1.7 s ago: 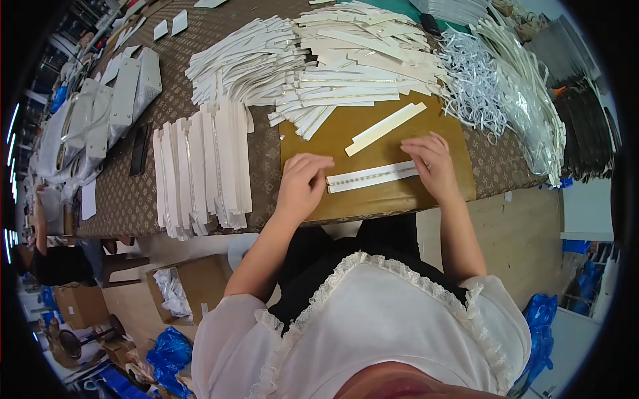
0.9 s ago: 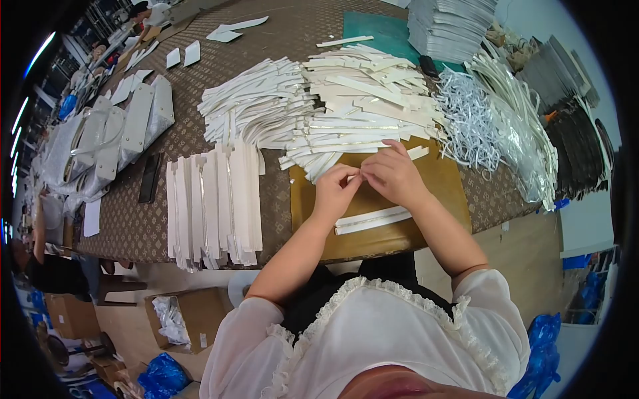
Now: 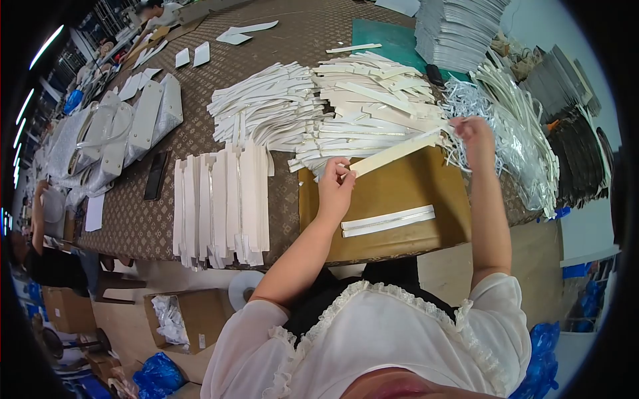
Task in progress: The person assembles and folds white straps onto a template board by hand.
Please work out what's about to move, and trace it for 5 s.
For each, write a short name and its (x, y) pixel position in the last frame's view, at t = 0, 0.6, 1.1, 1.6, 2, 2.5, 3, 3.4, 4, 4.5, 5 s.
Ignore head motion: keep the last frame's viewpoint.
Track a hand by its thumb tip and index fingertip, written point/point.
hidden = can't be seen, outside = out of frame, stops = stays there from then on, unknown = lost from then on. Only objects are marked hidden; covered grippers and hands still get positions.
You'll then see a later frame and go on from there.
cream notched strap: (395, 153) (393, 187) (401, 228) (393, 237) (390, 236) (389, 234) (388, 235) (388, 235) (387, 236) (383, 233) (383, 232)
left hand: (355, 173)/(354, 167) (385, 201)/(382, 185) (351, 245)/(346, 228) (340, 247)/(340, 239) (338, 246)/(339, 237) (337, 246)/(339, 236) (338, 246)/(339, 238) (337, 248)/(338, 238) (349, 264)/(356, 253) (349, 261)/(350, 251) (352, 262)/(356, 245)
right hand: (470, 120)/(463, 121) (405, 184)/(403, 163) (388, 231)/(392, 222) (371, 238)/(379, 231) (370, 236)/(377, 229) (368, 236)/(375, 228) (366, 236)/(374, 228) (366, 237)/(373, 228) (367, 236)/(373, 228) (412, 230)/(418, 230) (413, 230)/(419, 229)

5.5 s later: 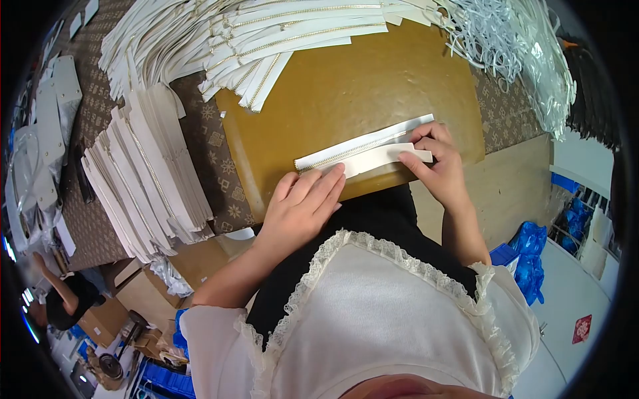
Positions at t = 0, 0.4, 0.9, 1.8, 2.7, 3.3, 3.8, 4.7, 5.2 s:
cream notched strap: (362, 162) (364, 160) (366, 159) (363, 163) (350, 175) stops
bunch of cream straps: hidden hidden hidden hidden outside outside outside hidden (159, 92)
left hand: (329, 205)/(339, 178) (358, 194)/(370, 166) (362, 197)/(375, 166) (336, 199)/(341, 181) (292, 191)/(287, 179) (289, 193)/(293, 188) (292, 196)/(295, 199) (289, 204)/(293, 208) (293, 199)/(297, 201)
right hand: (403, 157)/(411, 153) (413, 153)/(422, 151) (419, 149)/(428, 149) (410, 165)/(414, 150) outside outside outside unknown

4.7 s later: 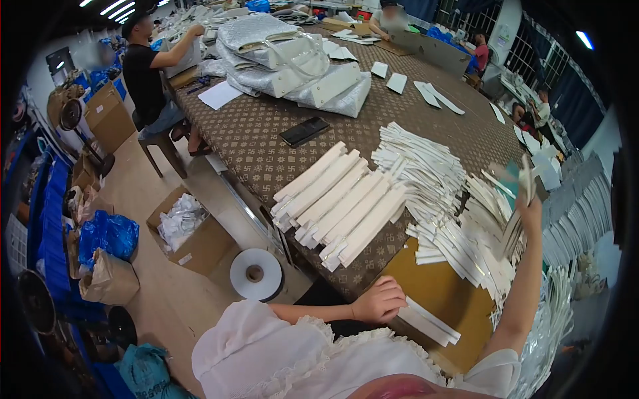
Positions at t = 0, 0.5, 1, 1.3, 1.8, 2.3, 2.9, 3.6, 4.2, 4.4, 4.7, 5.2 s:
bunch of cream straps: (521, 204) (471, 235) (449, 268) (460, 284) stops
cream notched strap: hidden hidden hidden hidden (459, 282) (457, 296) (445, 299) (446, 302) (440, 287) (446, 317) (445, 331) (440, 328)
left hand: (398, 304)/(404, 306) (401, 304)/(405, 306) (403, 304)/(410, 302) (419, 289)/(428, 279) (420, 223)/(423, 213) (448, 284)/(452, 282) (437, 294)/(439, 288) (431, 293)/(436, 288) (414, 284)/(416, 279) (427, 319)/(438, 306) (404, 311)/(409, 299) (395, 312)/(403, 299)
right hand: (517, 199)/(522, 194) (481, 238)/(480, 223) (443, 271)/(452, 256) (458, 283)/(461, 276) (465, 292)/(468, 279) (469, 297)/(477, 280) (459, 302)/(466, 295) (466, 305)/(469, 305) (474, 314)/(490, 298) (451, 302)/(463, 286) (438, 322)/(442, 314) (438, 319)/(434, 320)

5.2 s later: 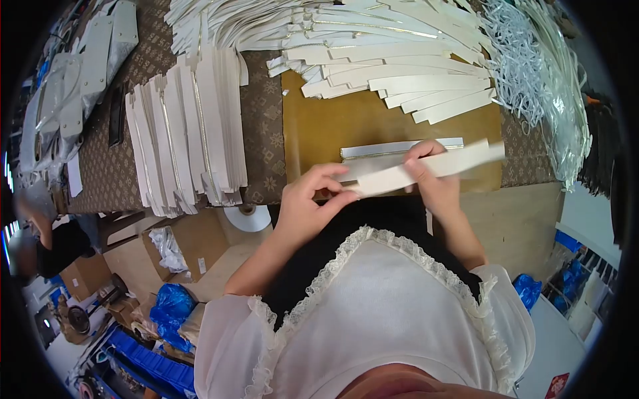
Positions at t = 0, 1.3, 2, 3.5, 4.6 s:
cream notched strap: (421, 170) (415, 138) (396, 145) (391, 141) (391, 141)
left hand: (342, 189)/(336, 165) (350, 137)/(341, 120) (337, 149)/(326, 141) (357, 191)/(353, 166) (361, 192)/(365, 168)
right hand: (407, 161)/(404, 161) (387, 151)/(387, 116) (366, 146)/(374, 133) (395, 143)/(399, 134) (436, 134)/(445, 138)

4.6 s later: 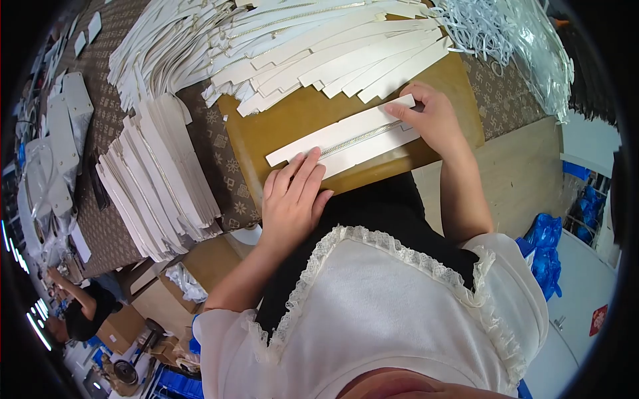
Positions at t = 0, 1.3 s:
left hand: (326, 193)/(320, 169) (375, 170)/(373, 139)
right hand: (390, 108)/(402, 108) (405, 99)/(415, 100)

